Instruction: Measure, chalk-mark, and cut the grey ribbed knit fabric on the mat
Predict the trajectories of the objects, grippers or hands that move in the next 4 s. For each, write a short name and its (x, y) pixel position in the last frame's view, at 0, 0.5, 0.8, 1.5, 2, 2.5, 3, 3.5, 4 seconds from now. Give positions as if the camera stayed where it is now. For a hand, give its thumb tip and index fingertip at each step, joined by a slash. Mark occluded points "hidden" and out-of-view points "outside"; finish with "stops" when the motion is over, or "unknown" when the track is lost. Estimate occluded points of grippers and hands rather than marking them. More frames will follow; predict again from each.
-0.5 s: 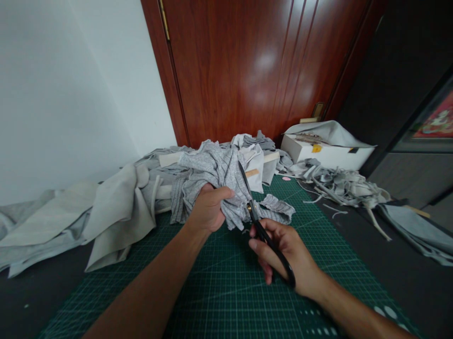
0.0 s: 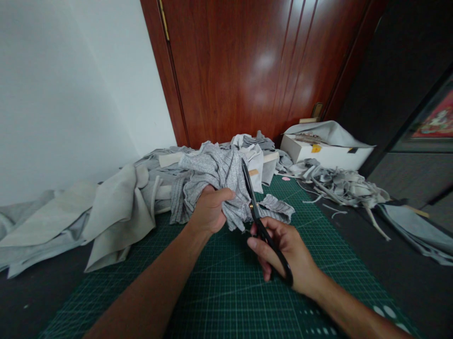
black tailor's scissors: (258, 220) (257, 220) (260, 221) (259, 220) (255, 216) (256, 216) (255, 216) (256, 215) (257, 199)
grey ribbed knit fabric: (222, 178) (223, 179) (228, 182) (232, 191) (225, 187) (226, 180) (222, 178) (224, 178) (226, 168)
left hand: (242, 193)/(236, 162) (244, 194)/(240, 164) (250, 199)/(245, 170) (246, 181)/(244, 172) (241, 189)/(236, 166) (242, 194)/(240, 168) (237, 191)/(234, 163) (239, 193)/(237, 166) (243, 180)/(244, 157)
right hand: (242, 244)/(252, 239) (241, 246)/(251, 239) (243, 243)/(252, 237) (243, 240)/(253, 236) (242, 244)/(251, 236) (242, 243)/(249, 233) (247, 244)/(249, 231) (250, 248)/(250, 232) (250, 221)/(253, 213)

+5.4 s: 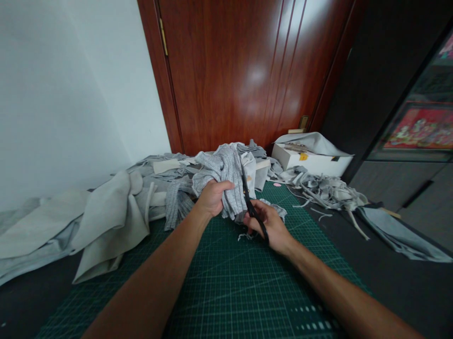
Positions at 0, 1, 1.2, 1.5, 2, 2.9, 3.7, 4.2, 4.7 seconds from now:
left hand: (239, 186)/(239, 176) (238, 188)/(240, 181) (238, 189)/(240, 182) (238, 189)/(238, 182) (238, 188)/(238, 182) (235, 173)/(236, 172) (236, 187)/(235, 179) (234, 193)/(235, 182) (227, 192)/(238, 171)
right hand: (240, 222)/(245, 215) (243, 223)/(246, 217) (242, 223)/(246, 217) (241, 223)/(247, 219) (238, 221)/(246, 219) (238, 219)/(244, 220) (236, 223)/(243, 222) (236, 224)/(244, 222) (235, 229)/(242, 224)

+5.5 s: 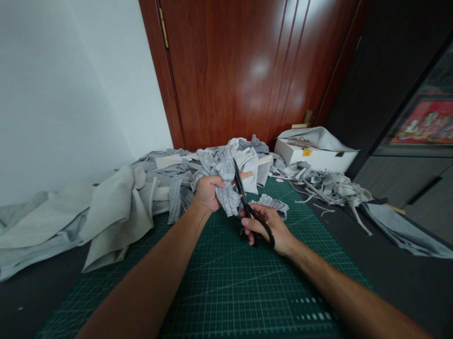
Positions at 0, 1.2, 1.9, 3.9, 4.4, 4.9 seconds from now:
black tailor's scissors: (246, 203) (250, 202) (251, 203) (252, 203) stops
grey ribbed knit fabric: (219, 174) (223, 175) (222, 177) (224, 178) (229, 181) (230, 181)
left hand: (225, 185)/(234, 162) (232, 190)/(234, 179) (231, 189)/(232, 177) (233, 192)/(234, 184) (237, 198)/(240, 190) (237, 198)/(239, 190)
right hand: (237, 224)/(242, 218) (239, 218)/(245, 216) (238, 219)/(247, 217) (241, 218)/(248, 215) (244, 214)/(251, 213) (241, 214)/(249, 214)

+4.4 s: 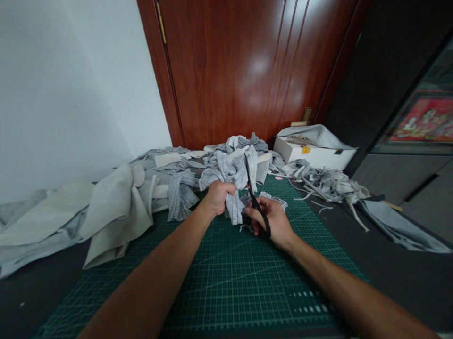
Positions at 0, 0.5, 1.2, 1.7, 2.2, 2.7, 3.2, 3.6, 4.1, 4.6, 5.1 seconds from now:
black tailor's scissors: (253, 198) (252, 198) (254, 196) (255, 196) (256, 197) (272, 190) (280, 182) (272, 184) (273, 189) (279, 185) (275, 183)
grey ribbed knit fabric: (228, 178) (229, 179) (232, 182) (232, 182) (228, 182) (236, 204) (229, 198) (222, 182) (228, 196) (229, 196) (237, 184)
left hand: (236, 195)/(239, 187) (236, 195)/(239, 187) (239, 201)/(243, 193) (239, 200)/(245, 189) (235, 194)/(244, 179) (229, 223)/(257, 211) (220, 182)/(228, 183) (218, 166)/(222, 160) (273, 236)/(273, 243) (249, 186)/(252, 184) (250, 187)/(248, 170)
right hand: (243, 210)/(250, 210) (240, 211)/(248, 211) (242, 209)/(251, 208) (243, 210)/(250, 208) (243, 207)/(251, 208) (270, 183)/(265, 202) (264, 193)/(270, 187) (259, 202)/(263, 193) (259, 198)/(263, 196) (264, 194)/(269, 191) (259, 196)/(266, 191)

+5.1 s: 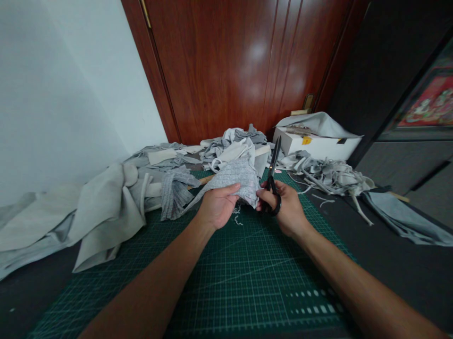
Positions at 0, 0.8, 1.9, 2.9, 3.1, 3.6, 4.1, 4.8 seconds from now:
black tailor's scissors: (271, 178) (236, 204) stops
grey ribbed knit fabric: (230, 181) (188, 161) (187, 167) (188, 167) (189, 167) (190, 168) (190, 168) (194, 171)
left hand: (244, 184)/(242, 166) (206, 154)/(194, 136) (222, 167)/(218, 166) (221, 171)/(216, 168) (221, 171)/(216, 168) (226, 177)/(221, 173) (227, 178)/(221, 177) (231, 185)/(225, 184)
right hand: (254, 193)/(261, 187) (230, 231)/(231, 215) (231, 229)/(231, 218) (231, 231)/(233, 222) (230, 232)/(233, 222) (228, 233)/(235, 222) (230, 230)/(234, 222) (230, 229)/(235, 221)

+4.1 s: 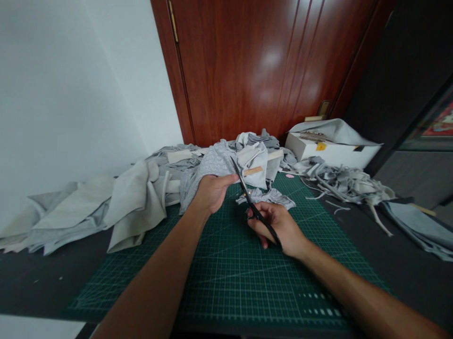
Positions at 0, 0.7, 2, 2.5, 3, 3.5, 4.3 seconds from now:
grey ribbed knit fabric: (212, 166) (215, 169) (223, 173) (224, 173) (218, 179) (215, 176) (226, 176)
left hand: (245, 177)/(239, 176) (248, 183)/(242, 182) (253, 191)/(251, 183) (254, 193)/(252, 182) (228, 162)/(226, 158) (233, 170)/(226, 164) (246, 178)/(248, 171)

